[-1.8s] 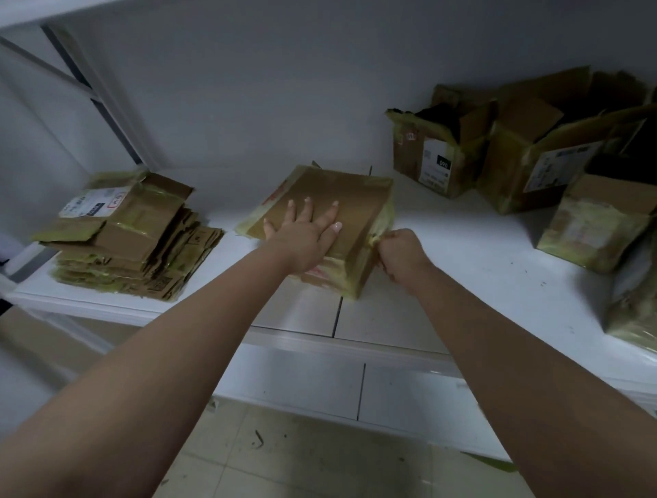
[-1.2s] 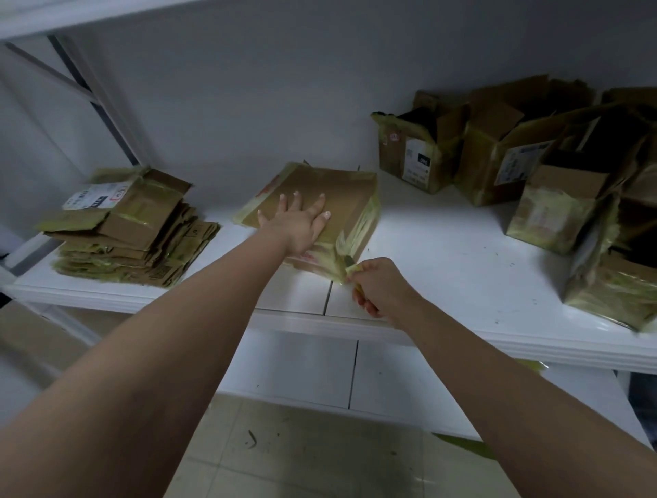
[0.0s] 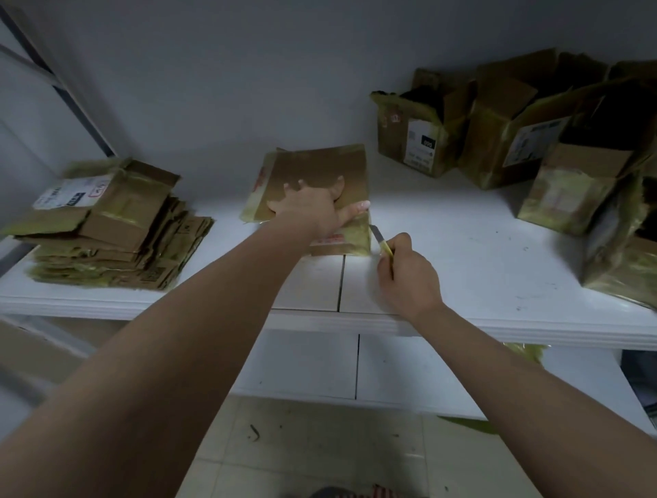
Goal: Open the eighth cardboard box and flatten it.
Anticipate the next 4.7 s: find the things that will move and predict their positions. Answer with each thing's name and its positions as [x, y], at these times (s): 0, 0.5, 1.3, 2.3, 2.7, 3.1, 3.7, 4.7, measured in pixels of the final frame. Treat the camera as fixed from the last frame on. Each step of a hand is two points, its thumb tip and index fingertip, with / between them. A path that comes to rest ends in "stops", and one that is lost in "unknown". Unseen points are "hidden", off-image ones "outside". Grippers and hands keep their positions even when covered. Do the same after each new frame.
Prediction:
yellow utility knife: [384, 244] [377, 246] [378, 251] [374, 259] [400, 249] [406, 218] [389, 225] [398, 246]
left hand: [367, 200]/[340, 175] [365, 202]/[340, 176] [373, 199]/[336, 178] [380, 210]/[342, 183] [280, 227]/[303, 190] [313, 215]/[315, 183] [310, 212]/[317, 183] [305, 215]/[301, 185]
right hand: [386, 255]/[390, 254] [386, 267]/[386, 258] [395, 277]/[389, 256] [392, 282]/[384, 258] [399, 254]/[404, 262] [412, 218]/[411, 230] [396, 223]/[399, 233] [392, 241]/[402, 257]

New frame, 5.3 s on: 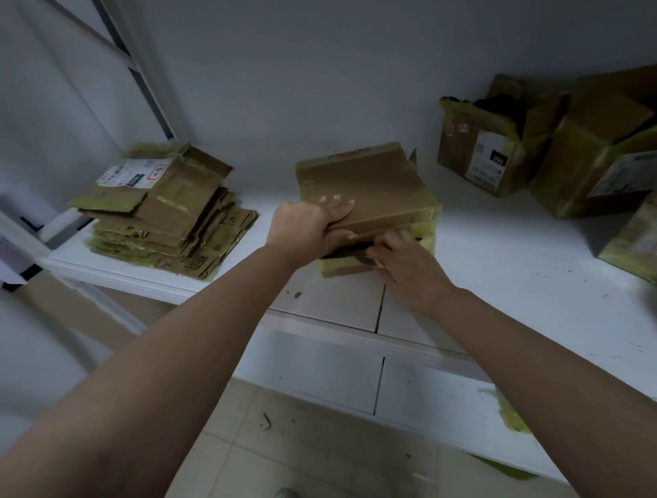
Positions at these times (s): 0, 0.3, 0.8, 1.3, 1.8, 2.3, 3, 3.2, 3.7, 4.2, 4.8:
taped cardboard box with 195 label: [368, 205] [376, 208] [376, 217] [370, 209] [378, 214] [373, 211] [369, 219] [364, 224] [335, 244] [342, 251] [345, 248]
yellow utility knife: [376, 263] [384, 284] [409, 275] [410, 238] [465, 213] [429, 224] [420, 230] [422, 239] [379, 272] [434, 230] [365, 242]
left hand: [354, 227]/[353, 190] [362, 227]/[362, 187] [372, 240]/[354, 199] [339, 247]/[350, 201] [361, 227]/[352, 197] [360, 203]/[347, 191] [358, 243]/[344, 185] [331, 272]/[325, 190] [246, 285]/[277, 263] [272, 264]/[261, 278] [350, 253]/[333, 211]
right hand: [375, 261]/[363, 250] [380, 278]/[365, 262] [405, 276]/[392, 262] [407, 250]/[418, 194] [440, 215]/[452, 186] [425, 225]/[439, 191] [407, 241]/[431, 192] [414, 252]/[429, 184] [371, 287]/[360, 240] [425, 233]/[419, 205] [354, 237]/[358, 204]

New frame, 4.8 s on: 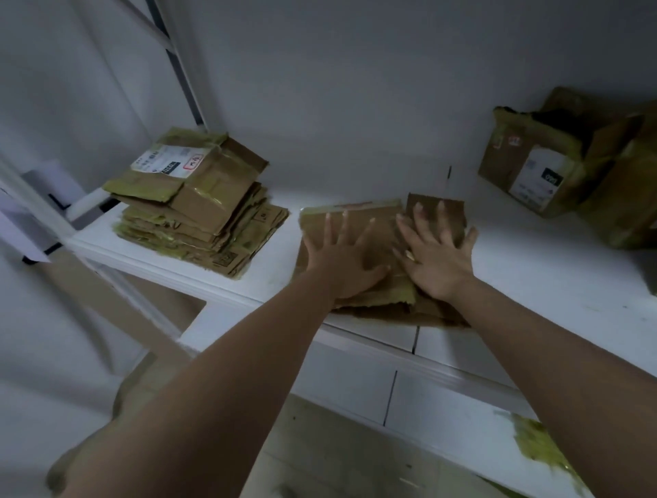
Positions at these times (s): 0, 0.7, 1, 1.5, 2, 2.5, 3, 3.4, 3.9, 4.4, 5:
taped cardboard box with 195 label: [382, 259] [382, 266] [382, 267] [381, 266] [383, 264] [378, 205] [196, 117] [179, 149] [195, 180] [206, 196] [205, 194]
yellow utility knife: [404, 255] [404, 266] [398, 271] [416, 276] [433, 275] [422, 239] [258, 145] [230, 162] [213, 189] [223, 196] [225, 199]
left hand: [388, 265]/[372, 218] [388, 273]/[375, 236] [384, 283]/[374, 243] [380, 283]/[345, 243] [380, 282]/[314, 251] [356, 239]/[299, 172] [154, 136]/[112, 73] [141, 157]/[126, 121] [169, 208]/[175, 159] [197, 194]/[198, 169] [199, 199]/[196, 169]
right hand: [394, 248]/[399, 214] [386, 261]/[394, 230] [384, 267]/[392, 235] [409, 271]/[425, 246] [422, 273]/[464, 266] [408, 240]/[442, 220] [243, 139]/[269, 124] [224, 168]/[238, 156] [196, 181]/[215, 165] [212, 192]/[222, 174] [209, 192]/[227, 175]

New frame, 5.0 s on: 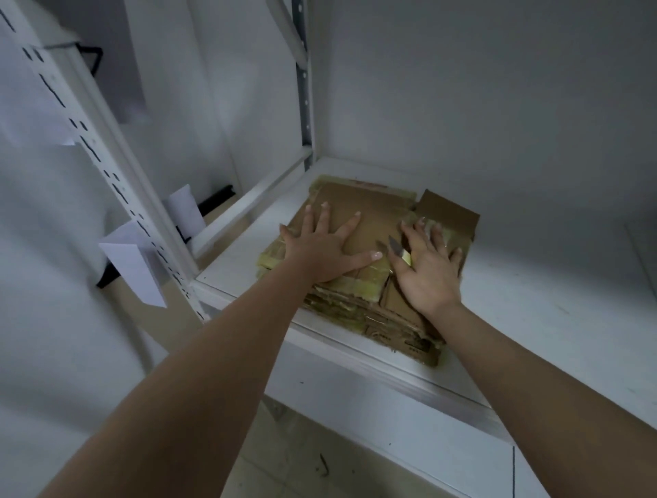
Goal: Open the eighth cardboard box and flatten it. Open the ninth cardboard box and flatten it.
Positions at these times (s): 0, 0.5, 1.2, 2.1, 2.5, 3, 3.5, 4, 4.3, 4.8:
taped cardboard box with 195 label: [375, 244] [380, 226] [367, 219] stops
small cardboard box with 060 label: outside outside outside outside [548, 276] [557, 292] [549, 294] [521, 291] [508, 292] [507, 305]
yellow utility knife: [402, 254] [542, 237] outside outside outside outside outside outside outside outside
left hand: [377, 252]/[357, 210] [389, 226]/[378, 198] outside outside outside outside outside outside outside outside
right hand: [390, 245]/[401, 222] [524, 233]/[503, 243] outside outside outside outside outside outside outside outside

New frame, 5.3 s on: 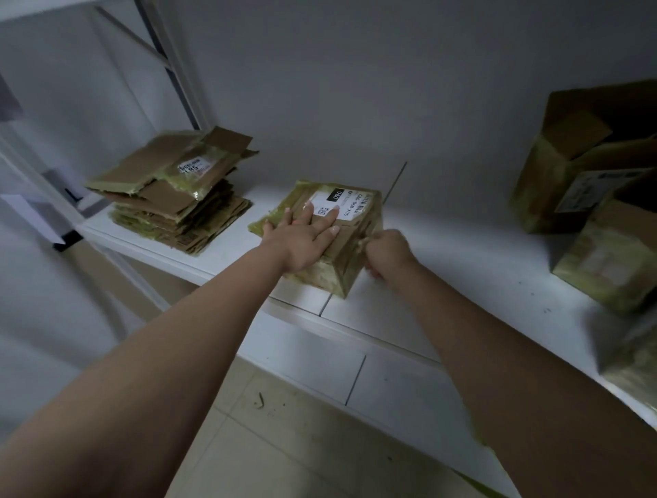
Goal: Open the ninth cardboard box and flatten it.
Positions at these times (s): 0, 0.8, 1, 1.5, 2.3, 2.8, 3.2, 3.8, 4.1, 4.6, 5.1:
small cardboard box with 060 label: [328, 234] [328, 235] [329, 236] [326, 235] [323, 246] [324, 245] [324, 244] [320, 245] [322, 245] [325, 245] [328, 241]
yellow utility knife: [365, 242] [362, 296] [369, 302] [358, 290] [402, 265] [396, 255] [391, 259] [394, 275] [371, 298] [357, 307] [336, 301]
left hand: [335, 228]/[335, 206] [336, 230]/[331, 209] [339, 227]/[331, 207] [339, 226]/[331, 207] [303, 268]/[324, 227] [306, 263]/[323, 224] [306, 263]/[325, 226] [319, 267]/[319, 223] [309, 257]/[320, 223] [315, 257]/[321, 221] [318, 272]/[326, 220]
right hand: [367, 246]/[359, 248] [365, 301]/[367, 311] [365, 305]/[373, 304] [363, 297]/[365, 289] [407, 267]/[410, 269] [400, 260]/[404, 259] [402, 268]/[400, 263] [402, 283]/[406, 283] [375, 291]/[360, 277] [360, 310]/[346, 300] [341, 302]/[322, 282]

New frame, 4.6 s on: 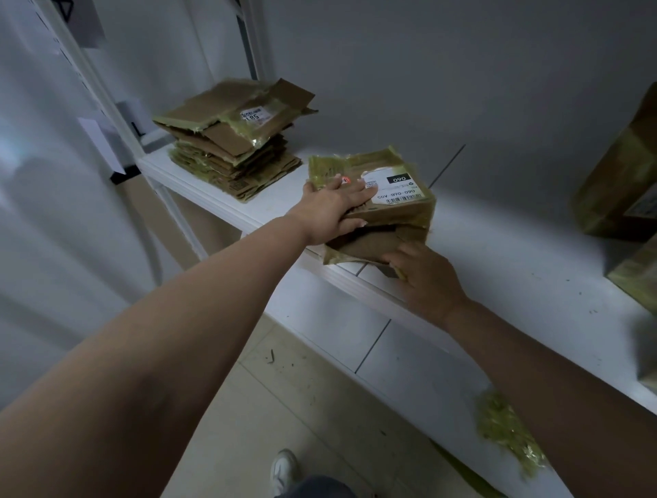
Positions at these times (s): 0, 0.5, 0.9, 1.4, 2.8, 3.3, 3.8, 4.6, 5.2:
small cardboard box with 060 label: [375, 207] [379, 204] [383, 205] [367, 205] [359, 206] [359, 206] [371, 205] [373, 206] [340, 220]
yellow utility knife: [395, 273] [377, 263] [359, 282] [395, 237] [401, 232] [400, 231] [445, 197] [409, 219] [396, 244]
left hand: [363, 218]/[375, 185] [363, 233]/[380, 184] [368, 225]/[381, 184] [348, 244]/[363, 183] [316, 235]/[318, 192] [305, 224]/[319, 191] [342, 200]/[331, 189] [351, 218]/[340, 186] [290, 255]/[290, 206]
right hand: [399, 276]/[385, 265] [381, 264]/[365, 243] [368, 288]/[338, 269] [397, 233]/[398, 206] [391, 246]/[400, 195] [387, 246]/[396, 196] [410, 194]/[413, 193] [397, 221]/[418, 187] [393, 256]/[377, 213]

